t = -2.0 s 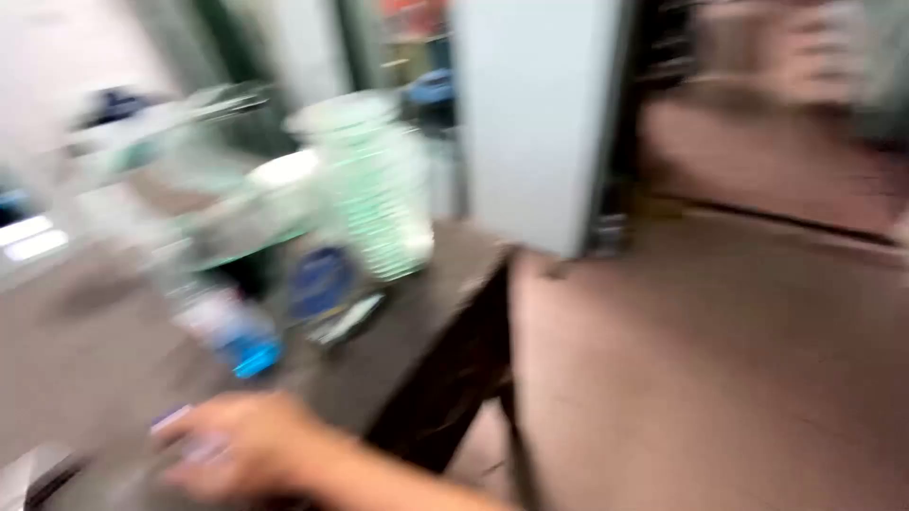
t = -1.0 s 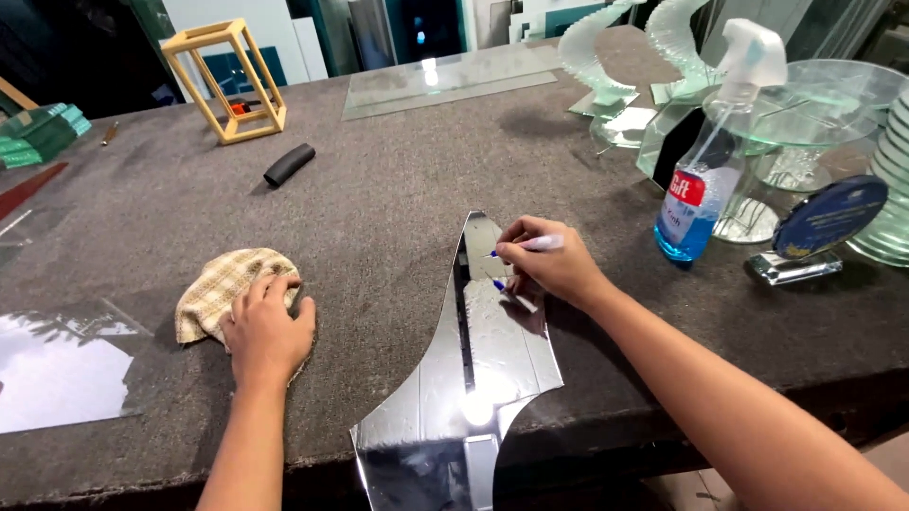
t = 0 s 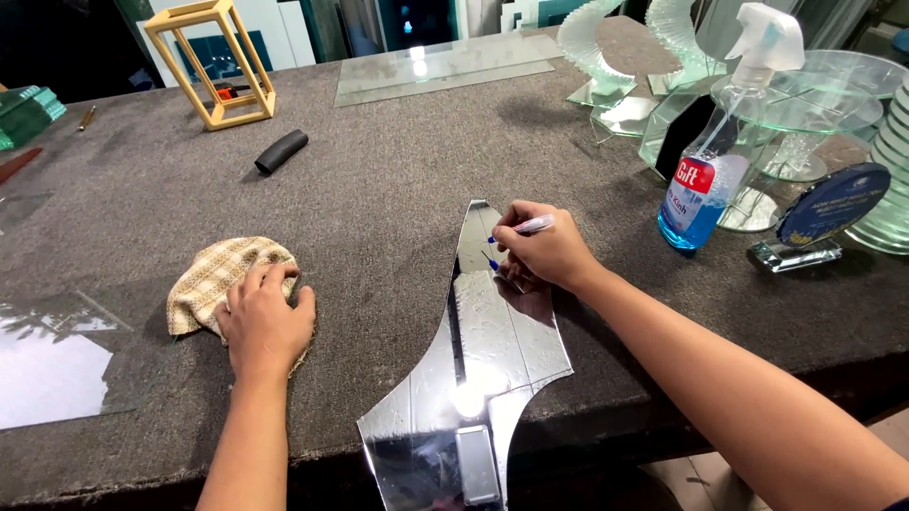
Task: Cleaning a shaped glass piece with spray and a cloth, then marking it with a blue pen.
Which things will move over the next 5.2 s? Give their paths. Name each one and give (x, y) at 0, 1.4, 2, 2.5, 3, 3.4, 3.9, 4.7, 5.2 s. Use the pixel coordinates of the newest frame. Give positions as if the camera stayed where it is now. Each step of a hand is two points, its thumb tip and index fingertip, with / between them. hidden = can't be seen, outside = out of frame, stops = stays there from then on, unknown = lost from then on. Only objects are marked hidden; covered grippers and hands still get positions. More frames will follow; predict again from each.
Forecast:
white marker pen with blue tip: (523, 229) (518, 253) (522, 277) (533, 300) (558, 317) (574, 320) (594, 312) (589, 278) (563, 251)
right hand: (497, 238)/(495, 240) (490, 264)/(493, 268) (493, 289)/(496, 294) (503, 314)/(506, 319) (522, 325)/(526, 332) (540, 327)/(542, 334) (562, 316)/(567, 324) (554, 282)/(561, 289) (532, 259)/(536, 264)

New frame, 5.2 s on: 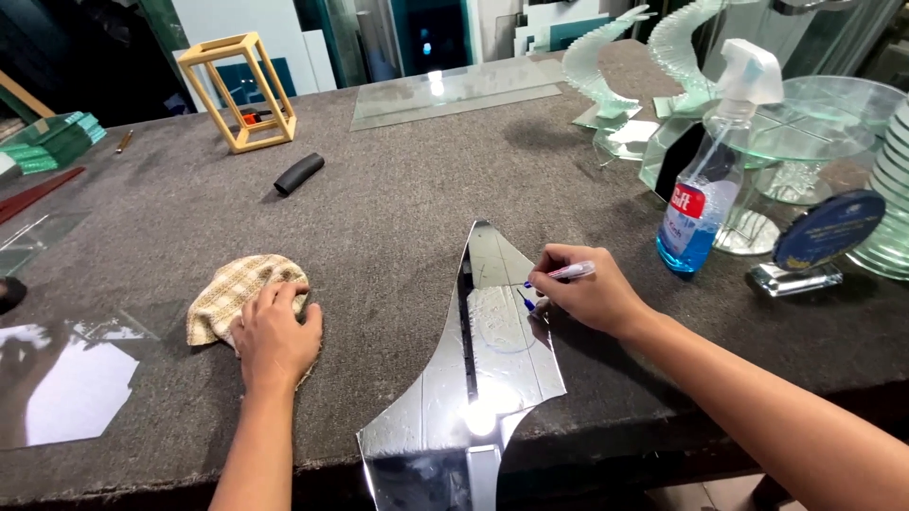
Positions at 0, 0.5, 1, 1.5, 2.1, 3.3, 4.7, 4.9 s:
white marker pen with blue tip: (561, 274) (534, 251) (520, 243) (520, 242) (520, 244) (713, 287) (698, 300) (699, 302)
left hand: (314, 306)/(307, 292) (313, 305)/(309, 291) (313, 306)/(309, 292) (313, 305)/(309, 292) (313, 306)/(309, 291) (310, 319)/(286, 294) outside (417, 435)/(434, 411)
right hand: (531, 282)/(534, 287) (507, 264)/(510, 268) (494, 254)/(498, 257) (495, 252)/(497, 255) (497, 254)/(498, 256) (671, 276)/(672, 291) (657, 288)/(662, 307) (658, 289)/(663, 308)

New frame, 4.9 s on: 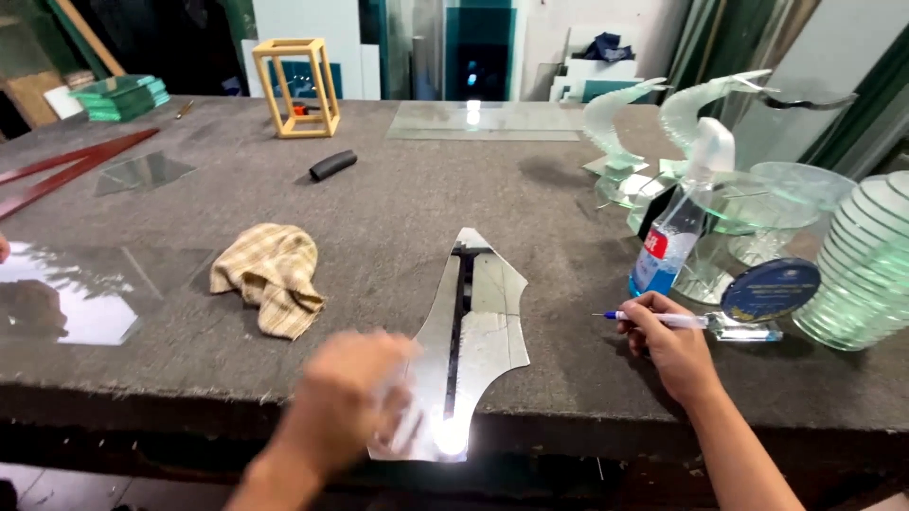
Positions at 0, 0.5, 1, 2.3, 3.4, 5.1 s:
white marker pen with blue tip: (658, 319) (662, 319) (663, 316) (657, 314) (665, 317) (689, 335)
beige checked cloth: (270, 275) (282, 268) (405, 307) (407, 256) (357, 255) hidden
left hand: (401, 370)/(419, 354) (326, 286)/(313, 263) (459, 349)/(472, 311) (453, 274)/(480, 245) (365, 234)/(363, 250) unknown
right hand: (626, 304)/(627, 321) (629, 306)/(629, 322) (630, 300)/(628, 317) (624, 301)/(622, 310) (630, 302)/(630, 316) (682, 281)/(654, 286)

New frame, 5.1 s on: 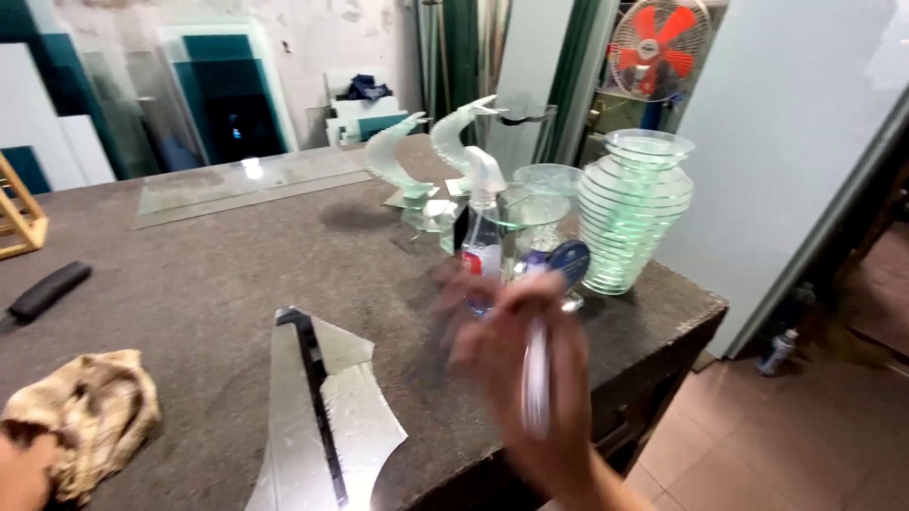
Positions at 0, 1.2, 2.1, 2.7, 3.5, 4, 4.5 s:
white marker pen with blue tip: (535, 369) (401, 313) (400, 397) (404, 402) (433, 384) (451, 373) (410, 301)
spray bottle of blue glass cleaner: (481, 244) (346, 375) (334, 438) (323, 439) (332, 423) stops
right hand: (509, 318)/(486, 329) (361, 312)/(386, 317) (377, 403)/(393, 395) (361, 422)/(394, 402) (408, 369)/(397, 361) (431, 355)/(400, 340) (386, 301)/(388, 327)

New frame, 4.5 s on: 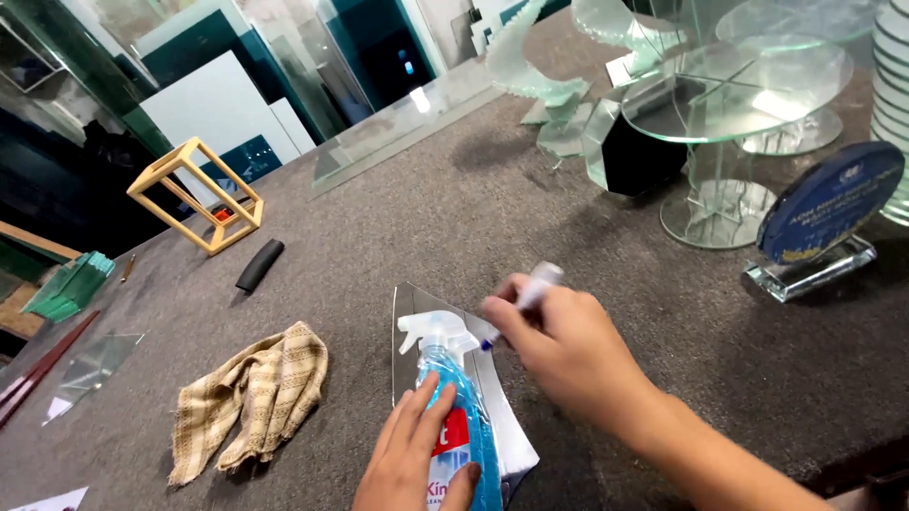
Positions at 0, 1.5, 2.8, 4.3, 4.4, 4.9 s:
white marker pen with blue tip: (523, 301) (459, 298) (446, 295) (464, 328) (468, 332) (490, 385)
spray bottle of blue glass cleaner: (452, 429) (456, 429) (450, 435) (444, 450) stops
right hand: (487, 307)/(496, 337) (442, 316)/(458, 321) (432, 313)/(469, 322) (446, 346)/(466, 354) (449, 352)/(468, 359) (466, 403)/(494, 420)

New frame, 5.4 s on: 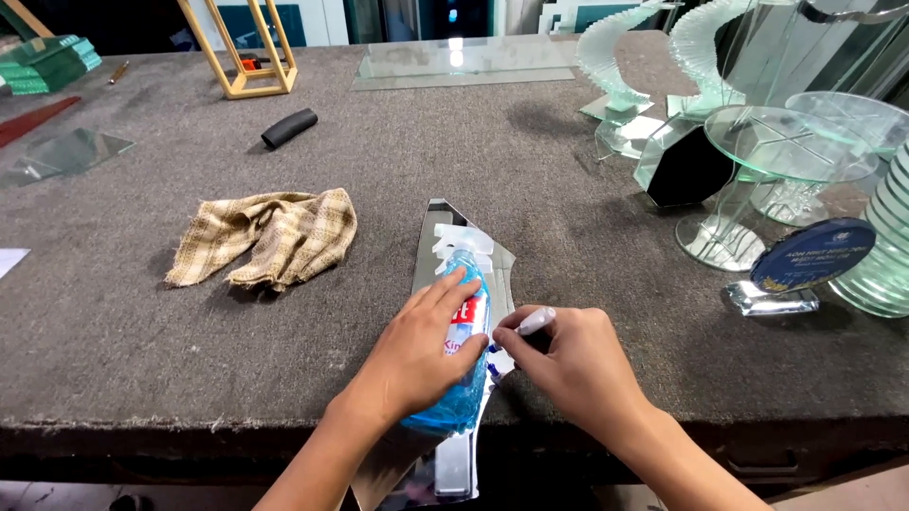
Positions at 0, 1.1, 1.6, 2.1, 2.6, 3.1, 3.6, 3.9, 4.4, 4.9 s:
white marker pen with blue tip: (525, 328) (511, 415) (475, 432) (440, 433) (568, 374) (544, 185) (376, 309) (342, 357) (337, 370) (369, 326)
spray bottle of blue glass cleaner: (454, 321) (456, 322) (454, 320) (455, 320) (457, 322) (437, 325) (428, 333) (427, 330) (436, 329) (438, 329)
left hand: (482, 338)/(480, 285) (482, 337)/(480, 282) (481, 337)/(477, 283) (479, 335)/(474, 282) (483, 334)/(478, 280) (498, 408)/(468, 331) (476, 388)/(457, 344) (480, 389)/(453, 346) (480, 390)/(469, 356) (472, 369)/(477, 356)
right hand: (498, 333)/(504, 352) (475, 419)/(480, 427) (443, 435)/(445, 432) (410, 440)/(410, 427) (527, 374)/(513, 372) (528, 182)/(541, 185) (362, 327)/(383, 342) (326, 379)/(358, 380) (321, 401)/(354, 397) (355, 346)/(383, 345)

